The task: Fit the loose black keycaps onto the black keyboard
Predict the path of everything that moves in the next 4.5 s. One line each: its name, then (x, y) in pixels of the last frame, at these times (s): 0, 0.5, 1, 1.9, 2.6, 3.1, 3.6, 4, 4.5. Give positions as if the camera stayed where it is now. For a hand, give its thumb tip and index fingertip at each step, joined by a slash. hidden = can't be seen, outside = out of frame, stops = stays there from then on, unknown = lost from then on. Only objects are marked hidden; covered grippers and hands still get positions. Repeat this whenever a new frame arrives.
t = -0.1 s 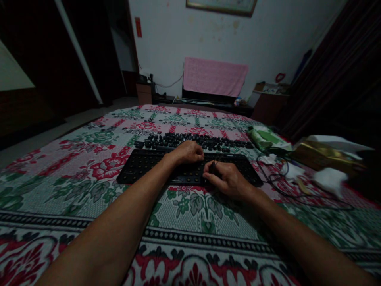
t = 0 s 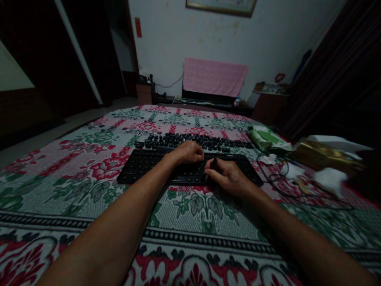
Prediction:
black keycap puller: (213, 164) (224, 155) (221, 158) (221, 157) (220, 157) (220, 157) (219, 159) (217, 161) (216, 163)
black keycap: hidden hidden (209, 164) (199, 160) hidden hidden hidden hidden hidden
left hand: (201, 157)/(203, 160) (213, 163)/(203, 168) (208, 165)/(202, 167) (198, 160)/(193, 162) (196, 163)/(202, 160) (194, 162)/(199, 160) (195, 157)/(196, 159) stops
right hand: (208, 169)/(207, 170) (217, 156)/(217, 158) (212, 160)/(213, 161) (213, 158)/(213, 160) (213, 158)/(213, 160) (213, 158)/(213, 160) (211, 161)/(210, 162) (211, 164)/(209, 166) (210, 167)/(209, 170)

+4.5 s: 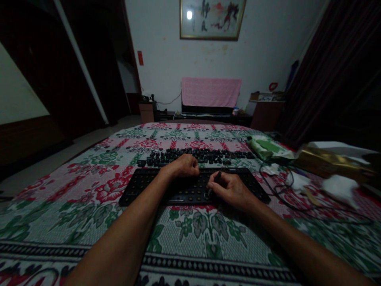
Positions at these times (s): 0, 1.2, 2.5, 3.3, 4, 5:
black keycap puller: (216, 179) (218, 176) (221, 178) (223, 184) (217, 187) (228, 176)
left hand: (197, 171)/(196, 175) (203, 162)/(205, 162) (202, 175)/(205, 173) (203, 176)/(204, 172) (203, 176)/(204, 173) (213, 186)/(212, 187)
right hand: (210, 183)/(210, 186) (211, 181)/(212, 184) (213, 184)/(214, 184) (218, 195)/(218, 194) (216, 198)/(215, 198) (220, 179)/(220, 180)

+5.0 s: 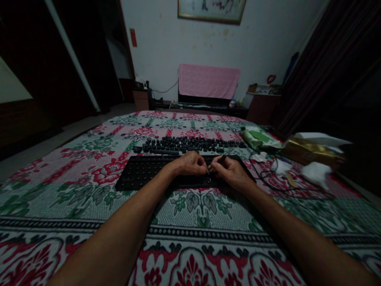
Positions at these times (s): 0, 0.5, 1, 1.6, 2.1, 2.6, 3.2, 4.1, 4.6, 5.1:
black keycap puller: (220, 160) (227, 154) (214, 156) (210, 147) (208, 147) (227, 140) (236, 153) (230, 155) (228, 154) (251, 151)
black keycap: (209, 171) (201, 161) (203, 158) (205, 152) (203, 153) hidden hidden hidden hidden hidden
left hand: (206, 170)/(205, 171) (201, 161)/(200, 162) (200, 158)/(201, 158) (188, 149)/(191, 144) (189, 150)/(191, 146) (189, 152)/(192, 148) (196, 159)/(198, 156) (217, 166)/(218, 164) (216, 163)/(214, 165) (209, 158)/(209, 157)
right hand: (212, 163)/(212, 165) (220, 159)/(217, 159) (204, 160)/(204, 160) (204, 151)/(206, 150) (204, 153)/(205, 152) (220, 141)/(222, 147) (241, 147)/(227, 152) (226, 152)/(219, 154) (222, 155)/(218, 156) (242, 149)/(241, 148)

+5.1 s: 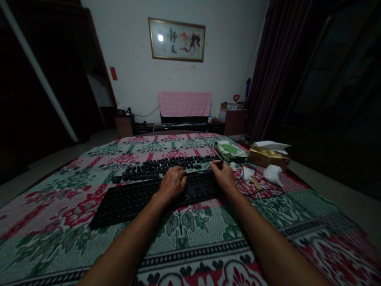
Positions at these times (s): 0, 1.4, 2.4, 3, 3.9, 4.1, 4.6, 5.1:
black keycap puller: (218, 164) (214, 170) (209, 171) (198, 176) (199, 176) (200, 177) (195, 179) (195, 180)
black keyboard: (167, 195) (164, 195) (161, 194) (158, 194) stops
left hand: (185, 177)/(185, 175) (181, 181)/(181, 175) (180, 182)/(180, 177) (181, 184)/(181, 179) stops
right hand: (210, 163)/(211, 163) (207, 169)/(206, 170) (203, 170)/(203, 170) (194, 179)/(193, 176) (195, 179)/(194, 177) (195, 179)/(194, 177) (189, 184)/(189, 182) (189, 187)/(189, 184)

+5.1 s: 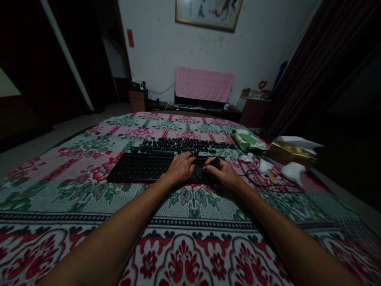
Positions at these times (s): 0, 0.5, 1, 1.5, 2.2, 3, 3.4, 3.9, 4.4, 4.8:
black keycap puller: (214, 163) (211, 167) (208, 170) (207, 170) (209, 167) (205, 169) (207, 173) (211, 164) (212, 162) (212, 161)
left hand: (194, 165)/(196, 160) (194, 165)/(196, 160) (194, 166)/(196, 160) (194, 165)/(196, 160) (194, 165)/(196, 160) (194, 165)/(196, 160) (194, 166)/(196, 159) (194, 166)/(196, 160) (198, 171)/(202, 168) (201, 173)/(204, 171)
right hand: (207, 168)/(206, 166) (206, 172)/(204, 170) (202, 176)/(201, 175) (202, 175)/(202, 177) (204, 173)/(202, 174) (201, 173)/(200, 174) (202, 178)/(201, 178) (205, 167)/(205, 169) stops

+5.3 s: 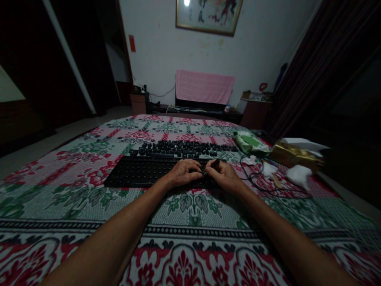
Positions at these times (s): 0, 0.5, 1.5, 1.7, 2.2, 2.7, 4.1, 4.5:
black keycap puller: (214, 164) (227, 156) (214, 169) (214, 170) (215, 173) (214, 173) (211, 151) (210, 151)
black keycap: (203, 173) (201, 170) (203, 169) (203, 168) (203, 169) (202, 170) (204, 154) (203, 155)
left hand: (201, 175)/(202, 175) (199, 171)/(200, 170) stops
right hand: (207, 168)/(206, 169) (219, 158)/(219, 157) (204, 172)/(203, 167) (204, 172)/(203, 168) (204, 173)/(203, 169) (204, 172)/(203, 169) (205, 156)/(205, 154) (204, 156)/(203, 155)

